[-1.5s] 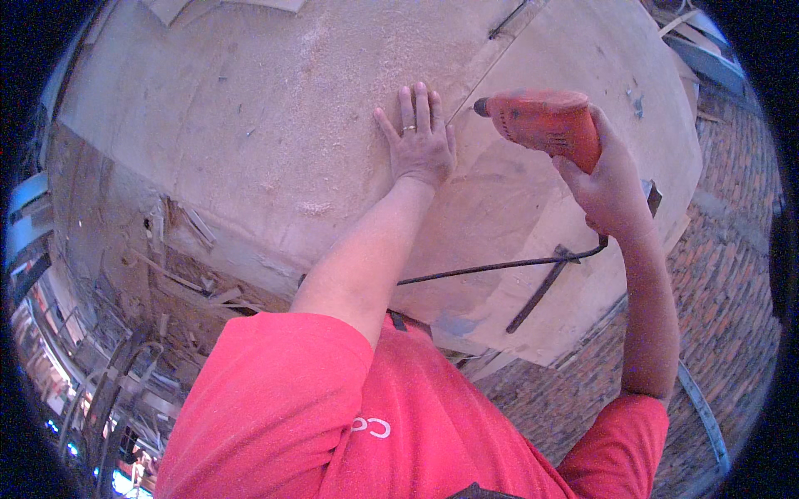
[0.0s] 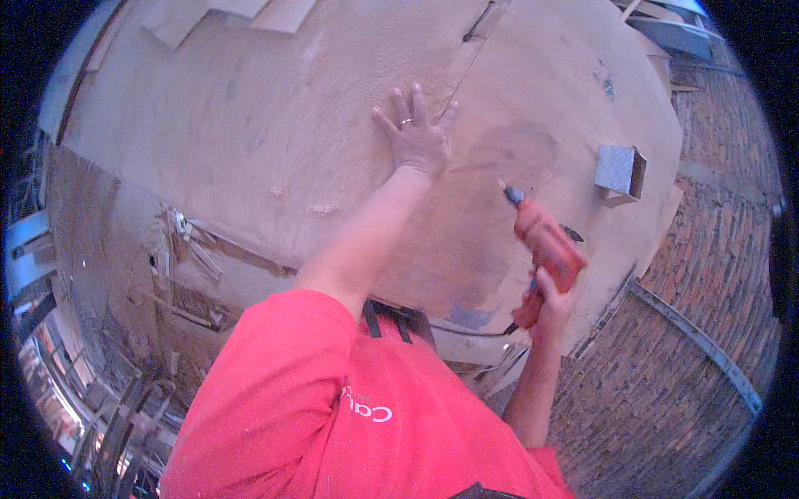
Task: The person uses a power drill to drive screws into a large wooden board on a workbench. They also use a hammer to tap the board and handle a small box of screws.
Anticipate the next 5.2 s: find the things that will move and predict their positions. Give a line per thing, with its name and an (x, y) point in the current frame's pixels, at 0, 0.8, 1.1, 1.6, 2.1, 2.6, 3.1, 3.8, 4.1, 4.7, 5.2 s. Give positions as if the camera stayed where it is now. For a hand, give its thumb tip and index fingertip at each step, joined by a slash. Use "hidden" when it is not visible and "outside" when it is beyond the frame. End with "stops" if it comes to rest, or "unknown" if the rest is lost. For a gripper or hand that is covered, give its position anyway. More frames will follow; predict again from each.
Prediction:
orange corded power drill: (547, 245) (521, 296) (544, 279) (532, 278) stops
dark-handled hammer: (573, 235) (573, 235) (573, 235) (581, 302) (592, 330) (550, 436) (484, 424) (426, 370) (418, 349) (437, 347) (544, 323)
small metal screw: hidden (285, 131) (279, 99) hidden hidden hidden (384, 264) (397, 271) hidden hidden hidden
left hand: (447, 130)/(452, 103) (286, 141)/(281, 138) (297, 123)/(292, 120) (343, 235)/(345, 230) (370, 293)/(367, 283) (375, 263)/(376, 254) (382, 274)/(387, 269) (396, 280)/(411, 263) (394, 279)/(411, 262) (391, 277)/(405, 262) (342, 285)/(347, 271)
right hand: (540, 270)/(550, 260) (513, 315)/(524, 301) (542, 294)/(537, 285) (553, 288)/(567, 293) (572, 299)/(576, 298) (510, 383)/(517, 378) (457, 384)/(459, 382) (418, 349)/(426, 343) (413, 338)/(422, 334) (424, 343)/(433, 337) (527, 303)/(552, 303)

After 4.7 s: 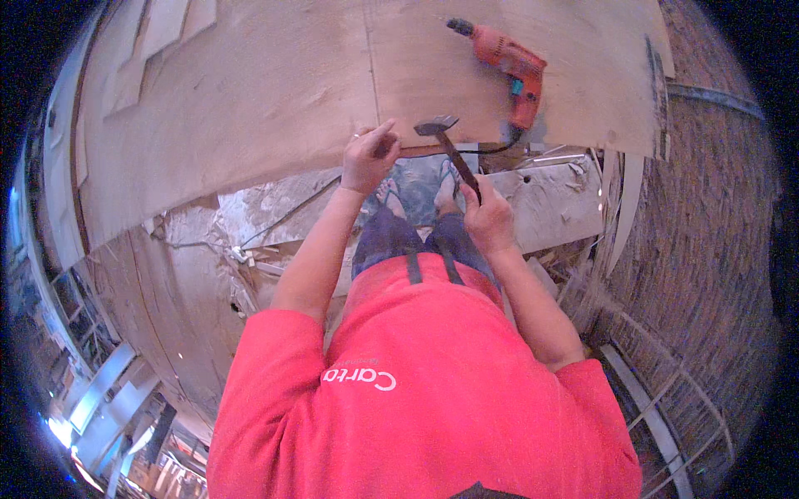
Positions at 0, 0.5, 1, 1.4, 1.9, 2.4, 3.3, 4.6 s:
orange corded power drill: (509, 59) (509, 59) (506, 51) (529, 60) (492, 163) (494, 160) (488, 156) (498, 158)
dark-handled hammer: (457, 158) (570, 108) stops
left hand: (396, 145)/(394, 121) (350, 170)/(340, 148) (359, 215)/(346, 201) (394, 152)/(376, 129) (516, 201)/(481, 152) (512, 187)/(476, 151) (503, 185)/(460, 152) (500, 179)/(457, 147)
right hand: (466, 188)/(474, 180) (551, 110)/(575, 99) (523, 61)/(516, 70) (541, 83)/(543, 75) (502, 208)/(516, 167) (495, 200)/(519, 163) (497, 197)/(501, 141) (500, 191)/(497, 135)

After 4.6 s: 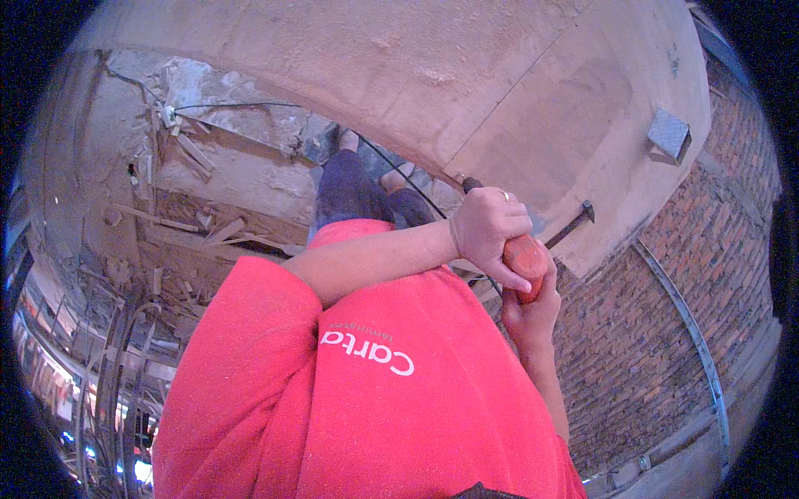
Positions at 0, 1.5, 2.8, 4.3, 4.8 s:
orange corded power drill: (519, 251) (556, 139) (551, 115) stops
dark-handled hammer: (564, 231) (564, 231) (539, 251) (476, 312) (525, 298)
left hand: (525, 287)/(512, 236) (425, 139)/(428, 122) outside (578, 239)/(583, 239) (568, 235)/(577, 236)
right hand: (507, 277)/(537, 244) (540, 139)/(528, 132) (515, 257)/(515, 252) (457, 304)/(455, 304) (504, 291)/(504, 294)

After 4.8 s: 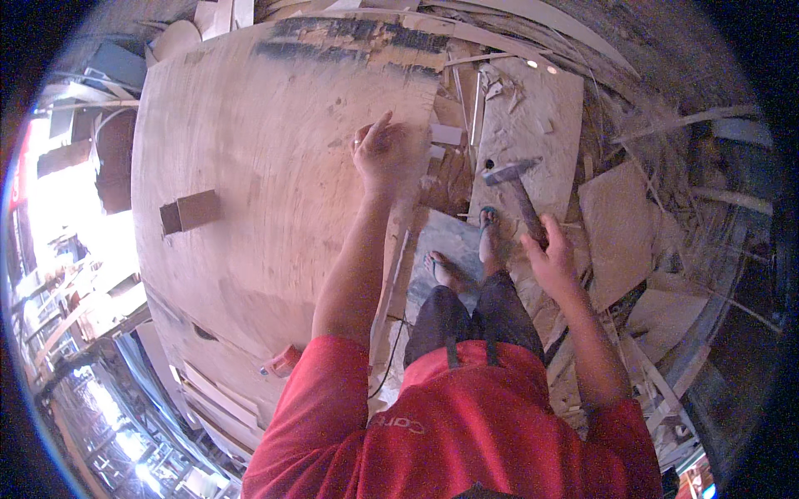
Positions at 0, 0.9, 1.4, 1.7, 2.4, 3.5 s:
orange corded power drill: (285, 361) (285, 361) (285, 361) (285, 361) (295, 350) (311, 297)
dark-handled hammer: (526, 205) (445, 135) (464, 141) (507, 215) (330, 304) (295, 311)
small metal screw: (388, 128) (413, 133) hidden hidden hidden hidden
left hand: (396, 135)/(388, 116) (413, 136)/(403, 121) (414, 136)/(403, 121) (396, 213)/(379, 201) (327, 345)/(314, 352) (373, 340)/(346, 320)
right hand: (525, 233)/(539, 219) (464, 162)/(465, 135) (477, 164)/(484, 146) (520, 236)/(521, 221) (336, 317)/(325, 297) (371, 302)/(373, 302)

